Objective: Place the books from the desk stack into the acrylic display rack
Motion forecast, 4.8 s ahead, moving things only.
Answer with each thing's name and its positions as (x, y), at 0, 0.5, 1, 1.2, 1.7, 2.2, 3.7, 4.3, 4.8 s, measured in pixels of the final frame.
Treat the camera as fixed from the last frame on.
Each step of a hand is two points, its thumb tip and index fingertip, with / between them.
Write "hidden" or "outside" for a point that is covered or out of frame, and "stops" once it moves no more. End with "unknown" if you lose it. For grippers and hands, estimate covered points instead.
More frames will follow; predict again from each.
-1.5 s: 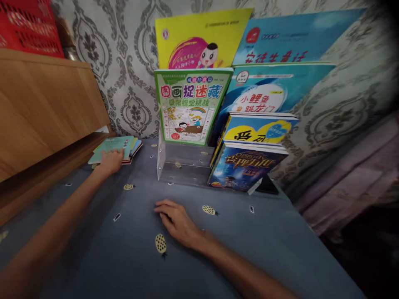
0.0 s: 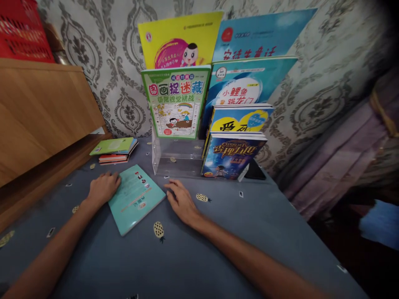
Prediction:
teal Journey to the West paperback: (135, 198) (172, 209) (178, 210) (178, 208) (170, 209) (171, 207) stops
left hand: (120, 178)/(117, 180) (144, 196)/(139, 200) (169, 195)/(169, 186) (169, 195)/(170, 187) (143, 180)/(151, 175) (142, 181)/(150, 180) (144, 183)/(152, 182) (143, 182)/(152, 181) (141, 181)/(151, 181)
right hand: (168, 193)/(162, 187) (188, 190)/(180, 186) (189, 190)/(181, 186) (189, 190)/(181, 186) (187, 190)/(181, 186) (180, 188)/(175, 187) (177, 201)/(176, 188) (191, 200)/(189, 188) (153, 197)/(152, 187)

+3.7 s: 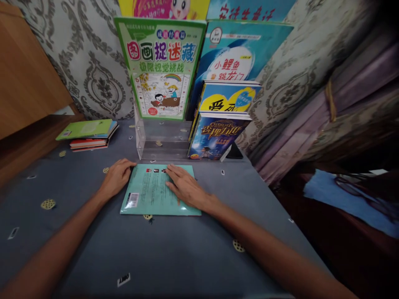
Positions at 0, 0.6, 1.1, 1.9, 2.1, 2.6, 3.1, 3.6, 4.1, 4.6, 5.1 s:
left hand: (129, 168)/(138, 167) (127, 168)/(138, 166) (125, 167)/(137, 166) (125, 167)/(137, 166) (125, 167)/(136, 166) (133, 169)/(138, 167) (137, 178)/(137, 166) (128, 206)/(136, 188) (115, 228)/(132, 212) (151, 229)/(170, 215) (192, 235)/(207, 222)
right hand: (166, 183)/(163, 171) (179, 181)/(177, 170) (140, 182)/(138, 172) (128, 206)/(123, 196) (126, 218)/(120, 207) (127, 224)/(119, 212) (137, 224)/(128, 214) (151, 225)/(142, 215) (188, 209)/(177, 204) (203, 192)/(194, 190) (204, 193)/(194, 190)

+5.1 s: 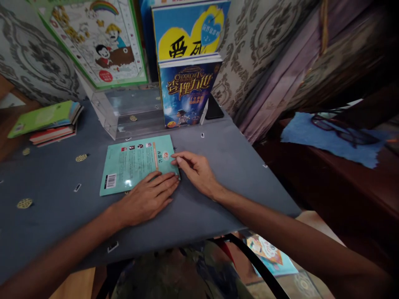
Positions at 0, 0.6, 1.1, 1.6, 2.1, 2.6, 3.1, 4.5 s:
teal Journey to the West paperback: (140, 164) (138, 164) (136, 164) (135, 164) (138, 164) (140, 164) (137, 165) (142, 175)
left hand: (171, 199)/(183, 184) (172, 193)/(185, 183) (171, 192)/(182, 183) (167, 192)/(177, 184) (164, 172)/(166, 152) (139, 162)/(134, 143) (139, 192)/(127, 162) (150, 203)/(147, 169)
right hand: (177, 158)/(169, 158) (166, 148)/(160, 141) (174, 169)/(164, 163) (181, 185)/(169, 176) (181, 186)/(169, 178) (181, 184)/(168, 179) (176, 184)/(165, 178) (162, 168)/(161, 153)

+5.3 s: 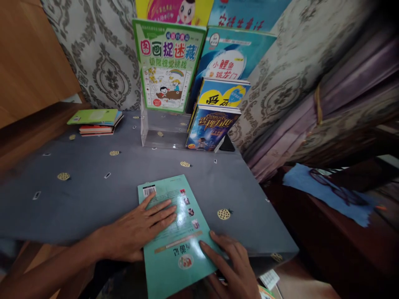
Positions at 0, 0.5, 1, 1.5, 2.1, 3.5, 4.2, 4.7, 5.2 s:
teal Journey to the West paperback: (175, 231) (181, 177) (163, 153) (163, 154) (159, 164) (158, 174) stops
left hand: (158, 256)/(181, 217) (154, 179)/(159, 175) (134, 136)/(148, 138) (133, 138)/(148, 140) (138, 141)/(148, 144) (145, 160)/(145, 151) (145, 159)/(146, 151) (145, 159)/(147, 151) (171, 172)/(178, 167)
right hand: (212, 260)/(201, 242) (195, 182)/(191, 180) (181, 143)/(174, 142) (180, 147)/(174, 142) (181, 152)/(169, 160) (163, 164)/(158, 161) (162, 160)/(162, 151) (176, 151)/(169, 148) (175, 151)/(169, 147)

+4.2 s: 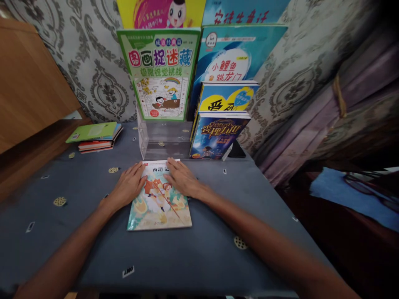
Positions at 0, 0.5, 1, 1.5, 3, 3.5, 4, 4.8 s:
left hand: (145, 176)/(146, 166) (145, 176)/(147, 166) (173, 191)/(181, 182) (172, 225)/(192, 227) (117, 239)/(137, 229) (116, 238)/(137, 227) (117, 236)/(135, 232) (142, 177)/(142, 176)
right hand: (164, 176)/(163, 165) (177, 166)/(170, 161) (177, 165)/(170, 160) (176, 167)/(169, 164) (143, 209)/(130, 204) (148, 176)/(142, 167) (164, 197)/(162, 180) (173, 195)/(171, 178)

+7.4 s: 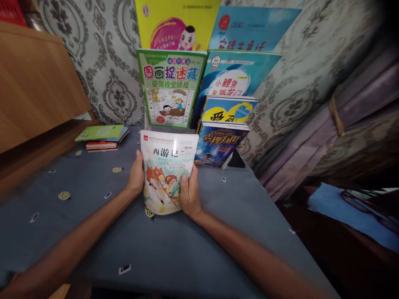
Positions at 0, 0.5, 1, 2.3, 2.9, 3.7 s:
teal Journey to the West paperback: (167, 172) (167, 172) (166, 174) (163, 180) (150, 191) (145, 203)
left hand: (139, 150)/(154, 151) (138, 155)/(150, 153) (137, 154)/(150, 154) (143, 156)/(148, 159) (145, 163)/(147, 165) (164, 189)/(163, 181)
right hand: (183, 176)/(187, 158) (184, 175)/(188, 158) (184, 177)/(185, 161) (185, 179)/(173, 173) (163, 190)/(158, 199) (182, 171)/(176, 179)

